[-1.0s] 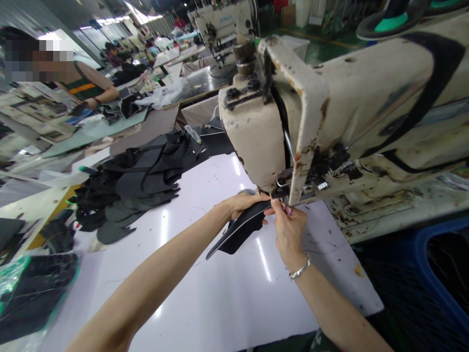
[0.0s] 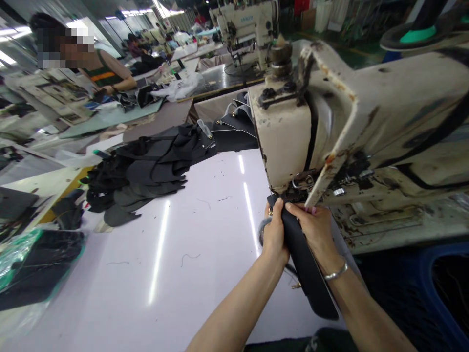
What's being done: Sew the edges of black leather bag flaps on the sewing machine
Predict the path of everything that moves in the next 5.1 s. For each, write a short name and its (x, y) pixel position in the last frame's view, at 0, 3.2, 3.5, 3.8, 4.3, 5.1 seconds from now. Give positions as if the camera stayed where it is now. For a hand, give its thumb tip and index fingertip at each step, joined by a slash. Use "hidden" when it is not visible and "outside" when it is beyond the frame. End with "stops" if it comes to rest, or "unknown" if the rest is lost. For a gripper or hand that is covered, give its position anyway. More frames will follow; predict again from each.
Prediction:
black leather bag flap with wrapped handle: (303, 256) hidden (256, 192) stops
black leather bag flap with wrapped handle: hidden outside outside (368, 346) (256, 268) (259, 191)
pink thread snips: (312, 209) hidden hidden outside (362, 276) (305, 216)
right hand: (287, 203)/(287, 207) outside outside (409, 334)/(386, 347) (292, 261)/(286, 244) (284, 211)/(288, 227)

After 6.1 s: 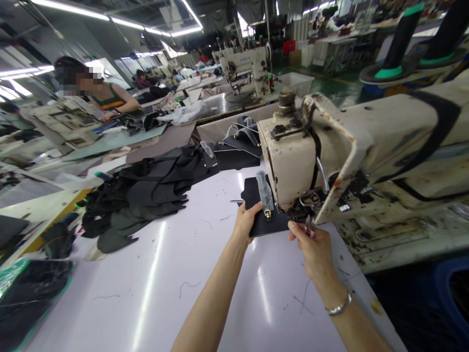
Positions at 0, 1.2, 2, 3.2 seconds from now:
black leather bag flap with wrapped handle: (265, 206) (260, 204) (260, 244) (265, 251)
left hand: (267, 203)/(262, 199) (263, 204)/(258, 199) (267, 243)/(257, 237) (299, 258)/(301, 260)
right hand: (289, 221)/(292, 236) (281, 216)/(293, 240) unknown

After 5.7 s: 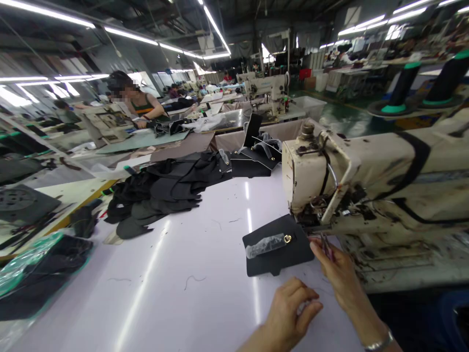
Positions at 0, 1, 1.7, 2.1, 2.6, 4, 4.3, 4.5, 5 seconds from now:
black leather bag flap with wrapped handle: (277, 245) (279, 249) (280, 247) (279, 246) (276, 247) (263, 247) (266, 245) (266, 244) (267, 241)
pink thread snips: (327, 248) (328, 252) (328, 257) (324, 257) (328, 257) (319, 252) (320, 252) (320, 249) (320, 246)
left hand: (322, 308)/(322, 300) (298, 256)/(308, 267) (300, 257)/(309, 275) (304, 261)/(315, 288) (295, 238)/(287, 218) unknown
right hand: (312, 244)/(308, 243) (311, 251)/(315, 270) (311, 259)/(313, 272) (307, 249)/(313, 269) (306, 251)/(312, 268) (301, 244)/(305, 263) (300, 243)/(305, 261) (300, 241)/(305, 258) (300, 238)/(306, 257)

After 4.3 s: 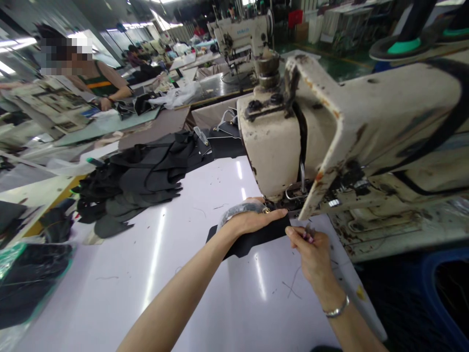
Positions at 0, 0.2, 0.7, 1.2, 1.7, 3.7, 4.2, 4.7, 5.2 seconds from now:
black leather bag flap with wrapped handle: (249, 234) (250, 233) (249, 230) (250, 224) (247, 220) (297, 261) (302, 261) (297, 259) (290, 267)
pink thread snips: (307, 236) (307, 232) (307, 230) (304, 225) (301, 226) (311, 218) (310, 224) (313, 230) (312, 235)
right hand: (286, 228)/(292, 245) (286, 226)/(291, 242) (286, 224)/(292, 241) (282, 215)/(290, 231) (278, 211)/(280, 221) (283, 217)/(285, 217) (284, 236)/(288, 238) (284, 238)/(282, 238) (286, 240)/(285, 237)

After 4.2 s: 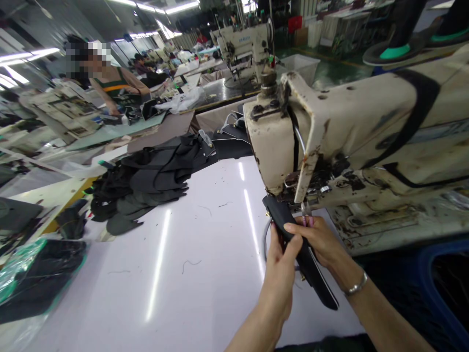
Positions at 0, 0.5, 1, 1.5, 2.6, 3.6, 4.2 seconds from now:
black leather bag flap with wrapped handle: (300, 249) (297, 248) (290, 256) (288, 255) (294, 250) (283, 227) (284, 224)
pink thread snips: (308, 216) (311, 222) (310, 227) (313, 235) (322, 222) (309, 209) (311, 208)
left hand: (296, 233)/(288, 220) (283, 246)/(282, 231) (295, 241)/(295, 237) (290, 241)/(290, 239) (280, 212)/(289, 216) (276, 196)/(277, 196) (279, 197)/(275, 197)
right hand: (284, 226)/(288, 230) (285, 229)/(283, 230) (286, 231)/(285, 230) (288, 238)/(288, 235) (294, 226)/(301, 237) (289, 205)/(289, 215) (290, 203)/(290, 213)

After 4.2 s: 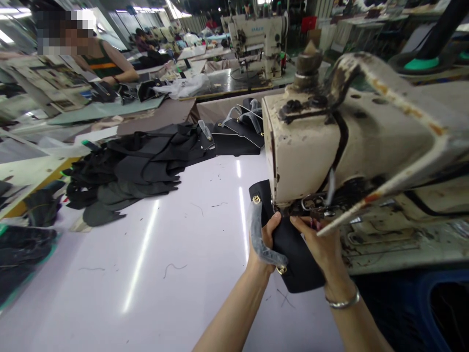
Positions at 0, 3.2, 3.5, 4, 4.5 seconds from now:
black leather bag flap with wrapped handle: (286, 240) (270, 232) (273, 230) (272, 227) (271, 225)
pink thread snips: (317, 224) (306, 227) stops
right hand: (293, 216)/(292, 226) (278, 222)/(281, 224) (280, 221)/(285, 222) (280, 219)/(284, 221) (280, 218)/(286, 221)

